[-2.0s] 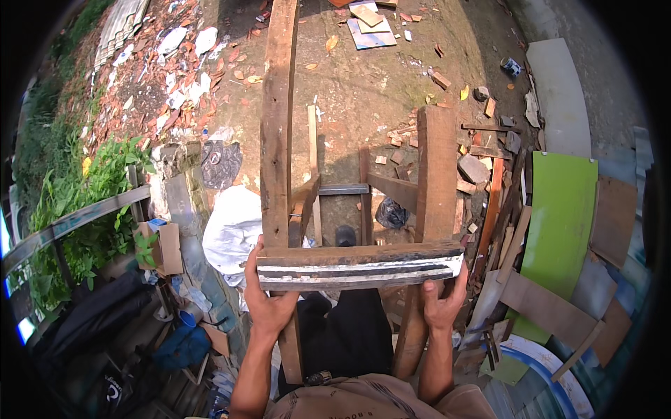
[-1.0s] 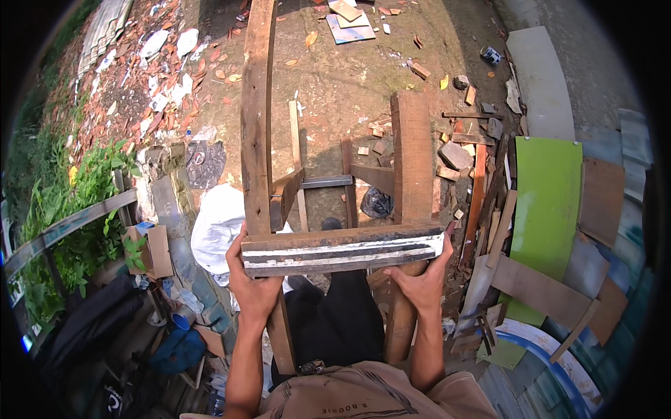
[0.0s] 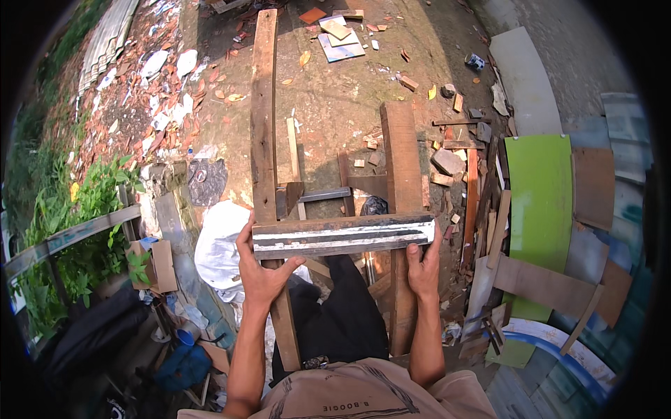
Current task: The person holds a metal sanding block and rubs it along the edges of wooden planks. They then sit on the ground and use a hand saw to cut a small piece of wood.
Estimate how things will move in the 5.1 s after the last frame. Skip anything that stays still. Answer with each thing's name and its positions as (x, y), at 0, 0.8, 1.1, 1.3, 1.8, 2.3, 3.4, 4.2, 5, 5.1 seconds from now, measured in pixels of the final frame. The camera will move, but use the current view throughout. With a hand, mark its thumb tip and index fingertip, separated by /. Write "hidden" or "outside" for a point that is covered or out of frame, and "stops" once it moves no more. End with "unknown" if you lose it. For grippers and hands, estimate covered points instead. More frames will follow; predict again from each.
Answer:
short wooden beam with black and white paint stripes: (344, 237) (344, 238) (344, 238) (344, 238) (343, 239) (343, 238) (342, 205) (344, 195) (343, 218) (342, 219)
left hand: (306, 259)/(251, 217) (300, 262)/(248, 221) (289, 251)/(248, 221) (280, 248)/(248, 223) (266, 247)/(254, 230) (265, 245)/(253, 226) (283, 232)/(256, 202) (283, 222)/(256, 190) (281, 241)/(256, 212) (281, 246)/(256, 217)
right hand: (408, 244)/(435, 219) (409, 242)/(427, 221) (410, 243)/(428, 222) (413, 244)/(426, 223) (412, 244)/(423, 224) (394, 253)/(424, 222) (395, 220)/(419, 199) (393, 210)/(424, 194) (394, 229)/(425, 213) (393, 230)/(424, 213)

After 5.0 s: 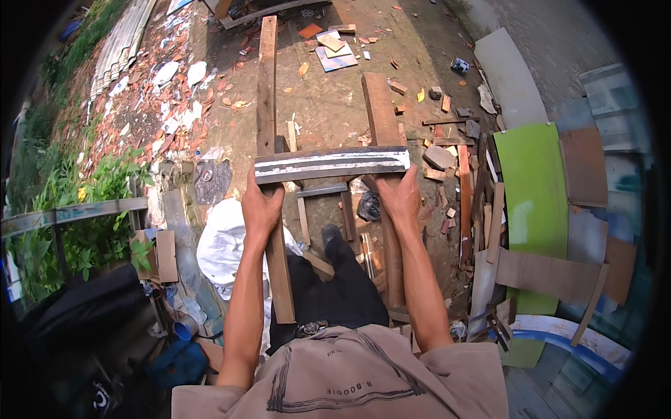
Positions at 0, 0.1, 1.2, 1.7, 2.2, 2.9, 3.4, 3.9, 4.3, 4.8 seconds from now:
short wooden beam with black and white paint stripes: (332, 163) (331, 164) (332, 178) (331, 177) (331, 168) (327, 197) (270, 315) (311, 256) (321, 193) (326, 181)
left hand: (278, 184)/(258, 158) (278, 188)/(258, 162) (279, 195)/(254, 167) (279, 194)/(255, 168) (280, 187)/(257, 162) (280, 226)/(248, 191) (217, 298)/(224, 289) (275, 257)/(275, 256) (296, 199)/(295, 200) (300, 182)/(298, 182)
right hand: (379, 177)/(405, 163) (378, 177)/(405, 163) (378, 181)/(408, 165) (379, 180)/(408, 165) (372, 174)/(410, 152) (376, 210)/(424, 185) (310, 332)/(324, 319) (340, 253)/(349, 248) (346, 189)/(352, 186) (352, 177)/(354, 175)

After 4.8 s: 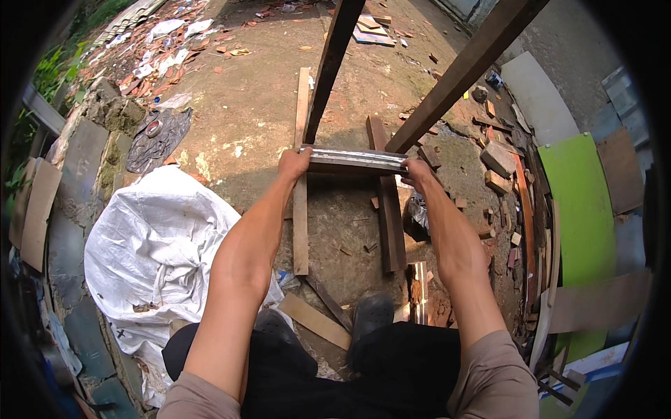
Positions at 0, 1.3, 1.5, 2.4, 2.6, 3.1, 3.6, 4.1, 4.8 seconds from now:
short wooden beam with black and white paint stripes: (355, 160) (348, 163) (345, 163) (352, 164) (345, 164) (350, 170) (324, 213) (276, 340) hidden
left hand: (310, 148)/(302, 155) (305, 154)/(295, 156) (304, 153)/(295, 156) (309, 152)/(294, 155) (300, 150)/(292, 158) (301, 160)/(294, 159) (263, 212)/(260, 220) (189, 343)/(192, 348) unknown
right hand: (402, 162)/(403, 163) (390, 165)/(392, 169) (390, 167)/(392, 167) (392, 166)/(394, 165) (386, 160)/(387, 162) (393, 160)/(397, 166) (366, 191)/(371, 196) (343, 298)/(351, 308) unknown

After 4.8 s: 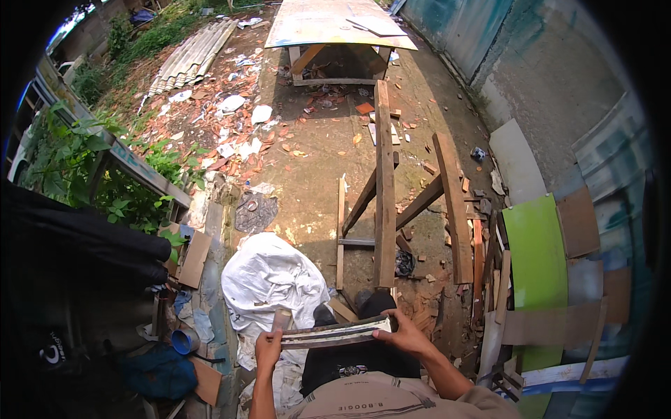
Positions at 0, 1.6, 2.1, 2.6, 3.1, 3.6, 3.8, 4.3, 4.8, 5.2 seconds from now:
short wooden beam with black and white paint stripes: (335, 334) (417, 181) stops
left hand: (280, 330)/(277, 338) (383, 191)/(367, 163) (380, 187)/(368, 161) stops
right hand: (374, 333)/(383, 316) (446, 189)/(450, 181) (436, 198)/(460, 184) (441, 198)/(456, 185) stops

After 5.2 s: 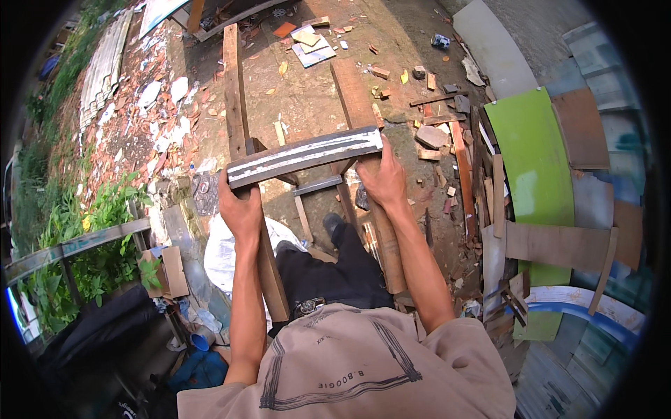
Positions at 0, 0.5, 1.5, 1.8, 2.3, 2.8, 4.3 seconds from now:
left hand: (251, 186)/(226, 168) (250, 185)/(223, 163) (251, 184)/(226, 161) (251, 184)/(225, 162) (256, 189)/(227, 167) (263, 195)/(227, 171) (255, 186)/(235, 167)

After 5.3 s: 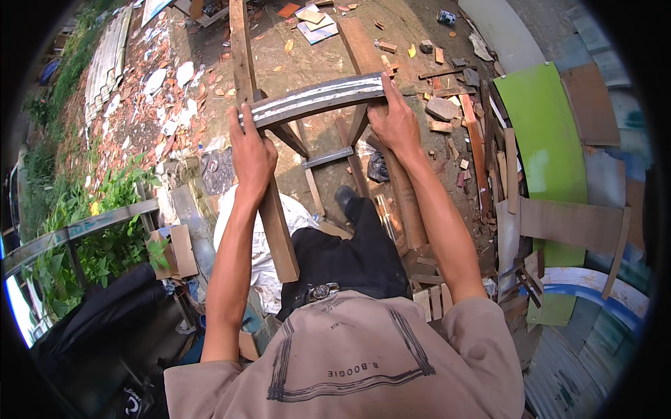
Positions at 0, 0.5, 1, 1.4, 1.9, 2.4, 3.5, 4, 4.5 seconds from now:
short wooden beam with black and white paint stripes: (312, 100) (319, 82) (317, 60) (313, 61) (290, 59) (290, 59) hidden hidden hidden
left hand: (259, 139)/(244, 105) (263, 116)/(245, 89) (258, 98)/(235, 71) (259, 98)/(229, 67) (250, 255)/(241, 251) (339, 291)/(331, 277) (426, 259)/(419, 260) (420, 266)/(416, 268) (431, 264)/(427, 267)
right hand: (374, 110)/(387, 73) (409, 161)/(424, 136) (375, 284)/(383, 280) (357, 305)/(364, 302) (360, 315)/(364, 312) (384, 324)/(387, 324) (451, 242)/(451, 242) (452, 227)/(452, 226) (440, 247)/(441, 244)

